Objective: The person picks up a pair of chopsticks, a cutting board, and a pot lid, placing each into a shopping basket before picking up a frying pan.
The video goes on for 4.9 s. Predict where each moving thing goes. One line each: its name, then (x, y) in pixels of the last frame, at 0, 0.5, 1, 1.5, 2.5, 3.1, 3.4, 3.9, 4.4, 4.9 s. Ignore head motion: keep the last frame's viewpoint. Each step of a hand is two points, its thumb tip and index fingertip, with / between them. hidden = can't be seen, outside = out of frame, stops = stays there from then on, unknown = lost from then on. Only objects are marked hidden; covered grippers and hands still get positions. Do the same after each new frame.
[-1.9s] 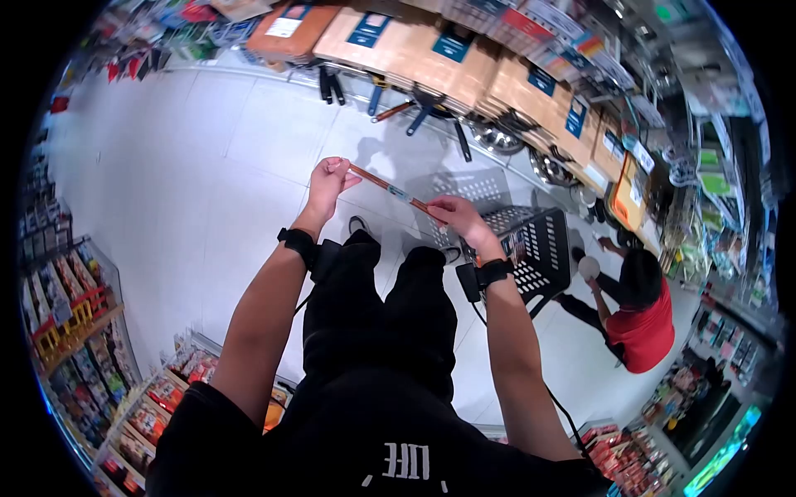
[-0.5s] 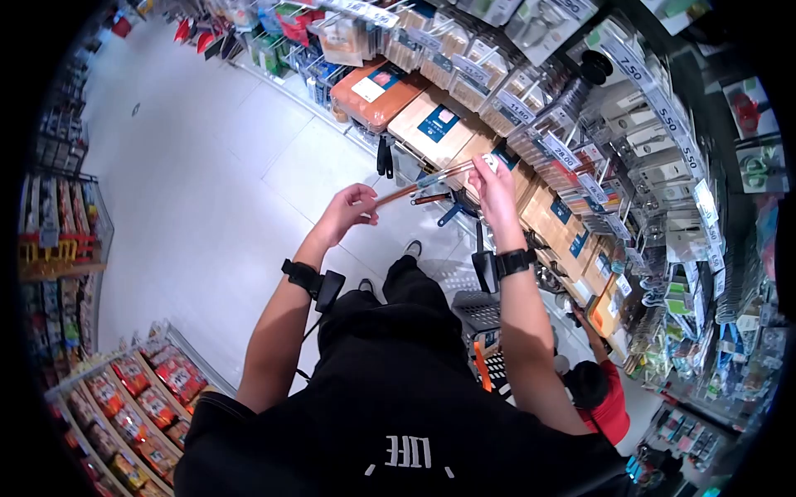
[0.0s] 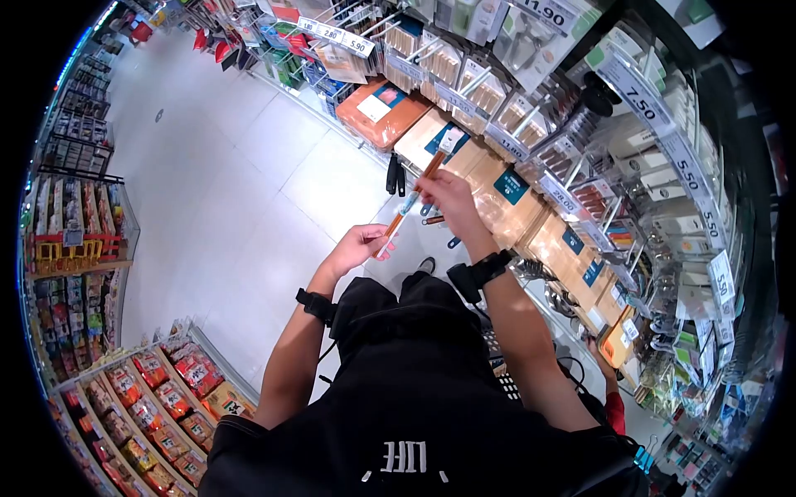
single pair of brown chopsticks in a sleeve: (412, 201) (416, 179) (396, 159) (365, 157) (323, 142) (328, 158) (337, 144) (313, 123) (288, 113) (314, 98)
left hand: (387, 239)/(397, 239) (382, 205)/(386, 206) (369, 198)/(370, 198) (337, 195)/(339, 193) (309, 180)/(319, 178) (311, 183)/(314, 182) (321, 170)/(322, 167) (303, 152)/(305, 149) (278, 136)/(279, 135) (307, 118)/(309, 118)
right hand: (424, 179)/(421, 179) (423, 166)/(423, 158) (399, 152)/(405, 140) (367, 149)/(371, 141) (320, 132)/(321, 132) (336, 142)/(339, 146) (356, 121)/(357, 124) (331, 85)/(332, 94) (308, 81)/(308, 86) (331, 69)/(328, 73)

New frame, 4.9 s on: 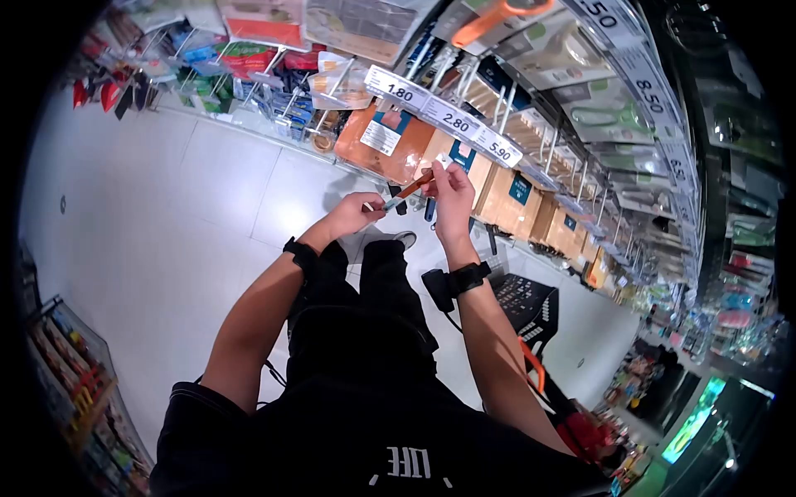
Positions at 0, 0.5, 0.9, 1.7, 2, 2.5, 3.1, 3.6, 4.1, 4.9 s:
single pair of brown chopsticks in a sleeve: (402, 195) (398, 177) (401, 182) (410, 160) (402, 167) (404, 157) (404, 159) (409, 154) (420, 149) hidden
left hand: (384, 215)/(382, 212) (379, 198)/(381, 190) (416, 171)/(417, 166) (397, 191)/(402, 188) (388, 197)/(392, 195) (391, 191)/(395, 186) (389, 188)/(391, 185) (398, 187)/(398, 187) (385, 183)/(384, 174) (334, 203)/(338, 198)
right hand: (439, 165)/(432, 170) (443, 133)/(434, 134) (440, 133)/(430, 134) (460, 110)/(455, 104) (453, 120)/(452, 112) (461, 115)/(455, 102) (465, 103)/(457, 99) (456, 109)/(450, 102) (431, 133)/(426, 131) (453, 108)/(445, 106)

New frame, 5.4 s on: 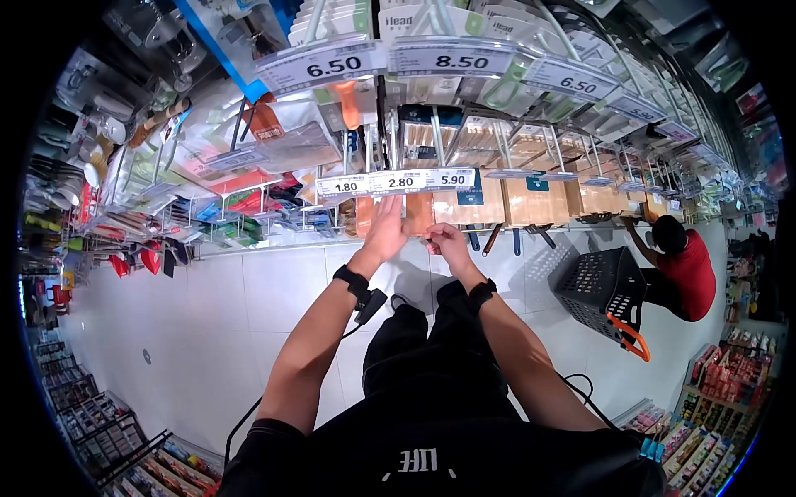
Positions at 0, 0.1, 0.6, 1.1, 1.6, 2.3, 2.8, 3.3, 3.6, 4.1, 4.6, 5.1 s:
left hand: (402, 221)/(400, 191) (405, 215)/(403, 186) (400, 204)/(398, 185) (387, 263)/(380, 241) (360, 294)/(354, 280) (338, 322)/(332, 311) (340, 326)/(335, 315) (339, 324)/(335, 314) (349, 317)/(345, 306) (380, 303)/(378, 291) (390, 306)/(389, 295) (459, 306)/(455, 294)
right hand: (432, 234)/(428, 231) (439, 238)/(434, 235) (432, 241)/(426, 239) (393, 187)/(392, 157) (393, 222)/(391, 196) (369, 196)/(370, 183) (358, 190)/(359, 169) (381, 247)/(377, 234) (420, 268)/(418, 260) (452, 273)/(448, 267) (458, 281)/(455, 275) (525, 298)/(522, 290)

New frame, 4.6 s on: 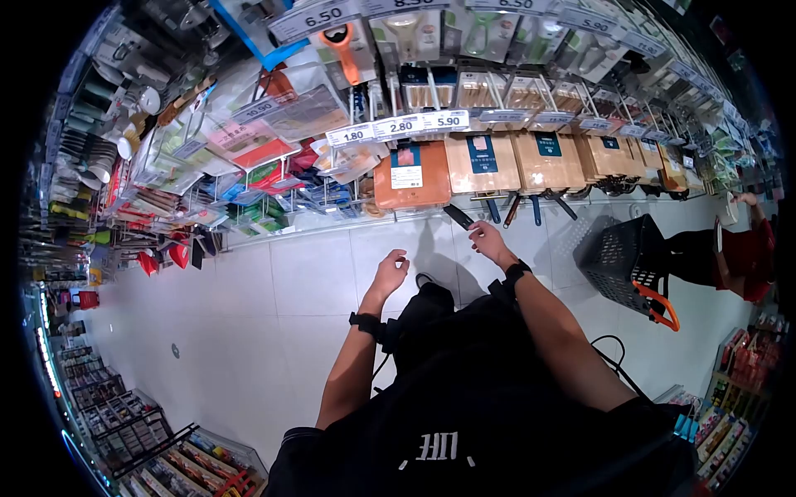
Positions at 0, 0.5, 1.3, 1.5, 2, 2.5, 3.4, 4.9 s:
black shopping basket with orange handle: (626, 262) (626, 262) (626, 262) (637, 267) (634, 271) (620, 271) (588, 269) (563, 278)
left hand: (406, 262)/(405, 252) (474, 257)/(470, 247) (607, 281)/(606, 273) (623, 281)/(622, 274) (636, 267)/(637, 264) (645, 266)/(646, 268) (619, 237)/(620, 232) (622, 230)/(620, 224)
right hand: (472, 235)/(469, 230) (542, 252)/(539, 246) (657, 310)/(664, 307) (664, 311)/(673, 307) (664, 308)/(664, 305) (658, 287)/(656, 291) (640, 305)/(636, 306) (589, 283)/(585, 296)

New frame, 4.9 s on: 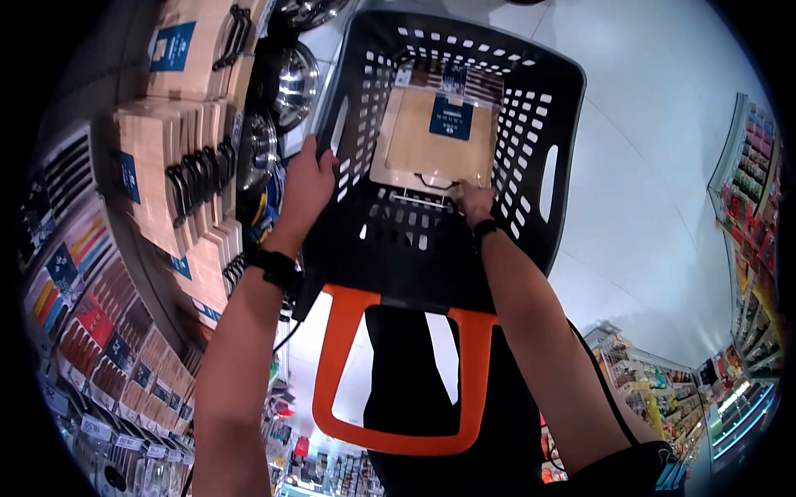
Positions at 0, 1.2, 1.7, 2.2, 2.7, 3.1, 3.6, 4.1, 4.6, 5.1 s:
black shopping basket with orange handle: (442, 168) (449, 149) (447, 155) (439, 156) (446, 158) (450, 166) (446, 164) (457, 164) (451, 189) (451, 189)
multi-pair pack of wooden chopsticks: (451, 80) (451, 80) (458, 86) (450, 87) (444, 114) (460, 141) (437, 161) (462, 213) (437, 369) outside
left hand: (328, 153)/(319, 139) (337, 140)/(336, 131) (338, 142)/(339, 134) (338, 145)/(336, 131) (338, 142)/(339, 129) (345, 139)/(343, 129) (348, 134)/(337, 126) (348, 145)/(336, 134) (371, 227)/(342, 185) (390, 315)/(366, 281)
right hand: (459, 181)/(480, 189) (445, 152)/(451, 137) (457, 122)/(476, 98) (443, 119)/(461, 79) (444, 150)/(445, 106) (439, 174)/(445, 127) (434, 184)/(449, 140) (474, 161)/(462, 166) (480, 189)/(437, 208) (440, 344)/(425, 273)

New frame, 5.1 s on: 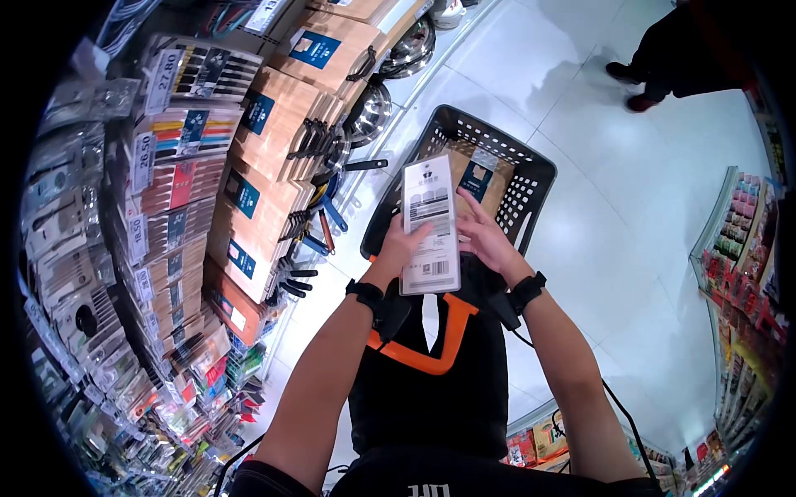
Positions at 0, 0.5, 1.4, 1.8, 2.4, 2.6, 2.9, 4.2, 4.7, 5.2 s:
multi-pair pack of wooden chopsticks: (429, 225) (413, 271) (280, 369) (254, 404) (236, 420) (224, 418) (223, 415) (221, 442) (228, 432) (237, 437)
left hand: (429, 225)/(414, 216) (409, 263)/(396, 244) (281, 373)/(279, 357) (257, 407)/(252, 395) (247, 428)/(240, 413) (237, 431)/(228, 416) (235, 423)/(227, 409) (232, 431)/(234, 427) (245, 435)/(238, 426) (244, 440)/(246, 428)
right hand: (459, 220)/(455, 195) (437, 275)/(434, 257) (295, 358)/(288, 343) (269, 399)/(265, 389) (257, 423)/(241, 405) (255, 423)/(241, 403) (255, 423)/(248, 409) (250, 460)/(230, 443) (249, 432)/(230, 416) (226, 427)/(216, 413)

